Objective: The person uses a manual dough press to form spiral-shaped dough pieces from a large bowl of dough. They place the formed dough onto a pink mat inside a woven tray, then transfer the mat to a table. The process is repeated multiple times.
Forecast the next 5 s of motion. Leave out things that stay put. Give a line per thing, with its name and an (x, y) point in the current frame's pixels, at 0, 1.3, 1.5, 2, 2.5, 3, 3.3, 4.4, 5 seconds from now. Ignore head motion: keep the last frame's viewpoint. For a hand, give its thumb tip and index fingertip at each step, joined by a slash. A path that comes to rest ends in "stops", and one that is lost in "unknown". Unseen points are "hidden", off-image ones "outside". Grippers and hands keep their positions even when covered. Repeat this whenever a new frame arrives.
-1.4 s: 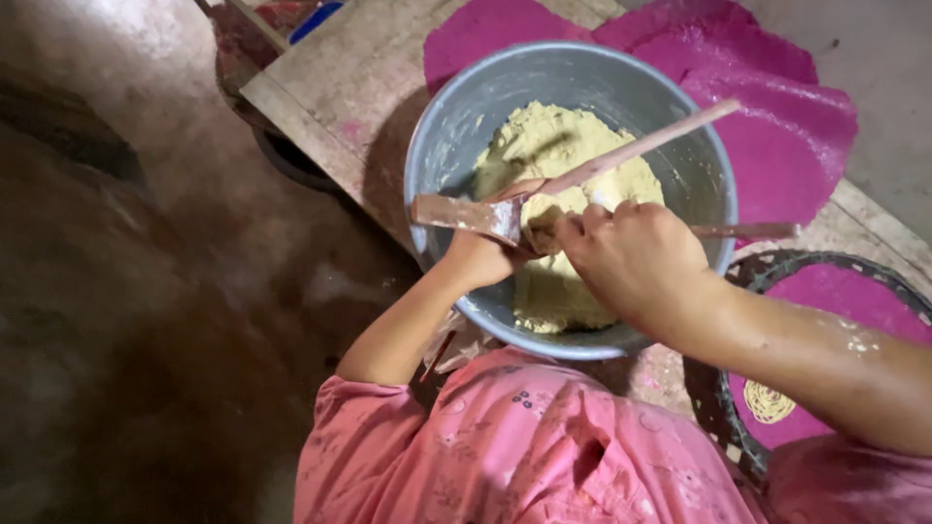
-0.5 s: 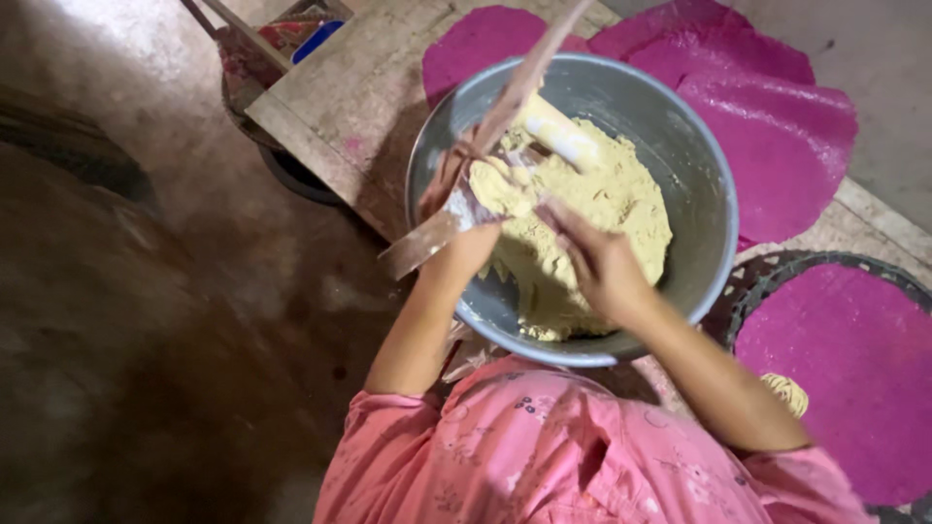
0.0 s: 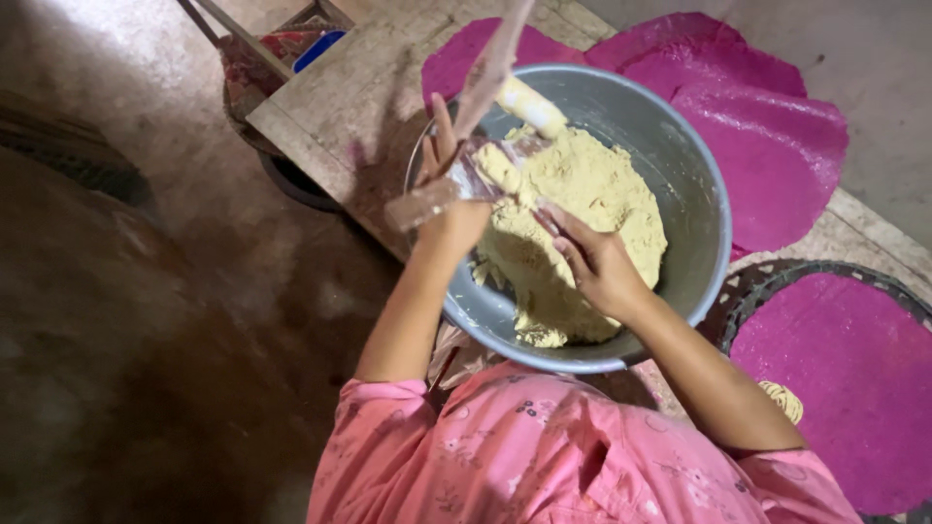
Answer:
wooden dough press: (478, 153) (791, 395) (831, 401) outside (805, 412) (860, 382) (873, 376) (848, 357) (843, 368)
thin wooden stick: (553, 226) (638, 210) stops
round dark woven tray: (842, 390) (842, 390) (842, 390) (854, 386) outside stops
round pink mat: (848, 390) (848, 390) (848, 390) (855, 385) outside stops
left hand: (501, 180)/(457, 112) (783, 421)/(801, 408) (810, 416)/(802, 398) (717, 319)/(719, 294) (792, 253)/(858, 268) (802, 249)/(833, 263) (805, 251)/(838, 263) (764, 338)/(768, 331) (804, 211)/(886, 220)
right hand: (559, 244)/(549, 203) (801, 434)/(840, 389) (862, 500)/(859, 427) outside (927, 493)/(816, 456) (917, 468)/(855, 504) (931, 453)/(880, 497) (902, 422)/(864, 423) outside/(861, 448)

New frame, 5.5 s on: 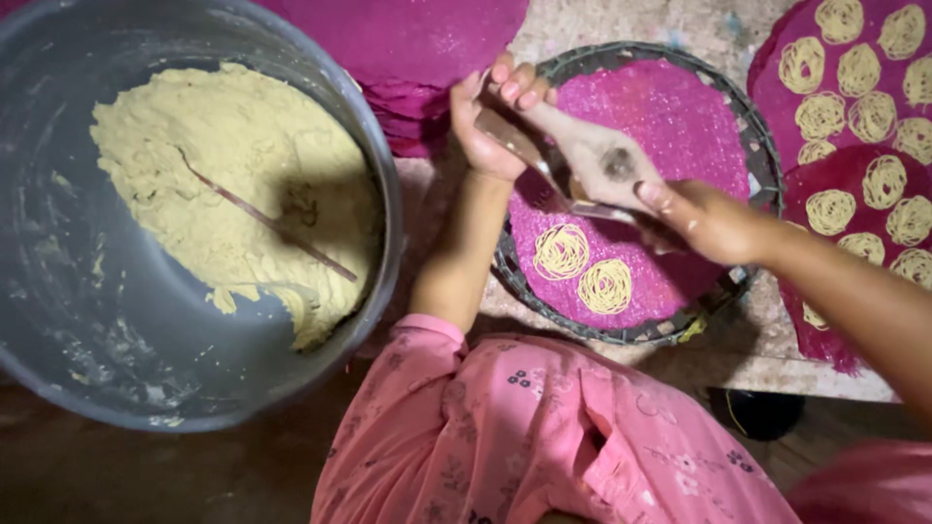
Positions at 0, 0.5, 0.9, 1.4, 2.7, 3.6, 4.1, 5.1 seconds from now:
wooden dough press: (594, 163) (593, 146) (575, 137) (597, 92) (839, 189) (832, 182) (800, 199) (593, 176)
round dark woven tray: (633, 192) (633, 192) (633, 192) (633, 192) (661, 183) (635, 171) stops
round pink mat: (631, 192) (631, 192) (631, 192) (631, 192) (662, 182) (636, 174) stops
dough spiral: hidden (547, 181) (547, 181) (547, 181) (547, 181) (605, 227) (387, 182) hidden
left hand: (471, 73)/(495, 83) (466, 60)/(487, 71) (451, 58)/(500, 50) (516, 170)/(518, 138) (526, 141)/(527, 148) (585, 253)/(590, 194) (419, 190)/(402, 154) (476, 90)/(504, 116)
right hand: (645, 183)/(647, 232) (651, 164)/(659, 212) (631, 167)/(634, 200) (652, 143)/(639, 174) (865, 285)/(774, 240) (873, 268)/(784, 199) (829, 283)/(745, 240) (640, 198)/(656, 237)

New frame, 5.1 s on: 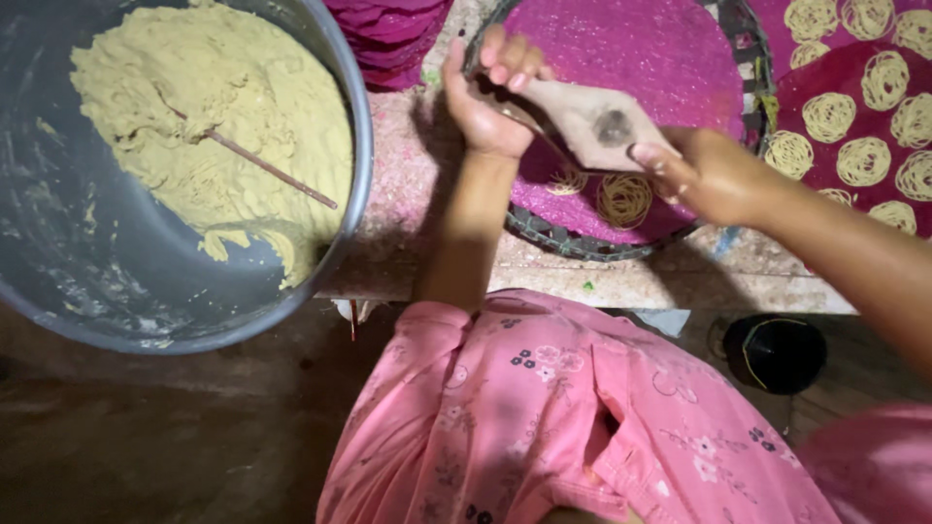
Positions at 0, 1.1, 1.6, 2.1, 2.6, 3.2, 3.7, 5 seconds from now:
wooden dough press: (585, 124) (597, 83) (556, 105) (540, 101) (537, 85) (589, 91) (636, 28) (273, 324)
round pink mat: (619, 106) (619, 106) (619, 106) (619, 106) (619, 106) (619, 106) (620, 130) (624, 112)
left hand: (453, 44)/(485, 69) (525, 198)/(547, 157) (429, 22)/(457, 43) (418, 18)/(438, 47) (416, 4)/(435, 36) (498, 60)/(557, 86) (532, 84)/(514, 60) (294, 406)/(299, 368)
right hand: (636, 141)/(657, 183) (653, 123)/(654, 146) (613, 121)/(627, 151) (593, 106)/(608, 122) (600, 96)/(612, 113) (654, 99)/(669, 138) (679, 65)/(670, 109) (378, 249)/(378, 223)

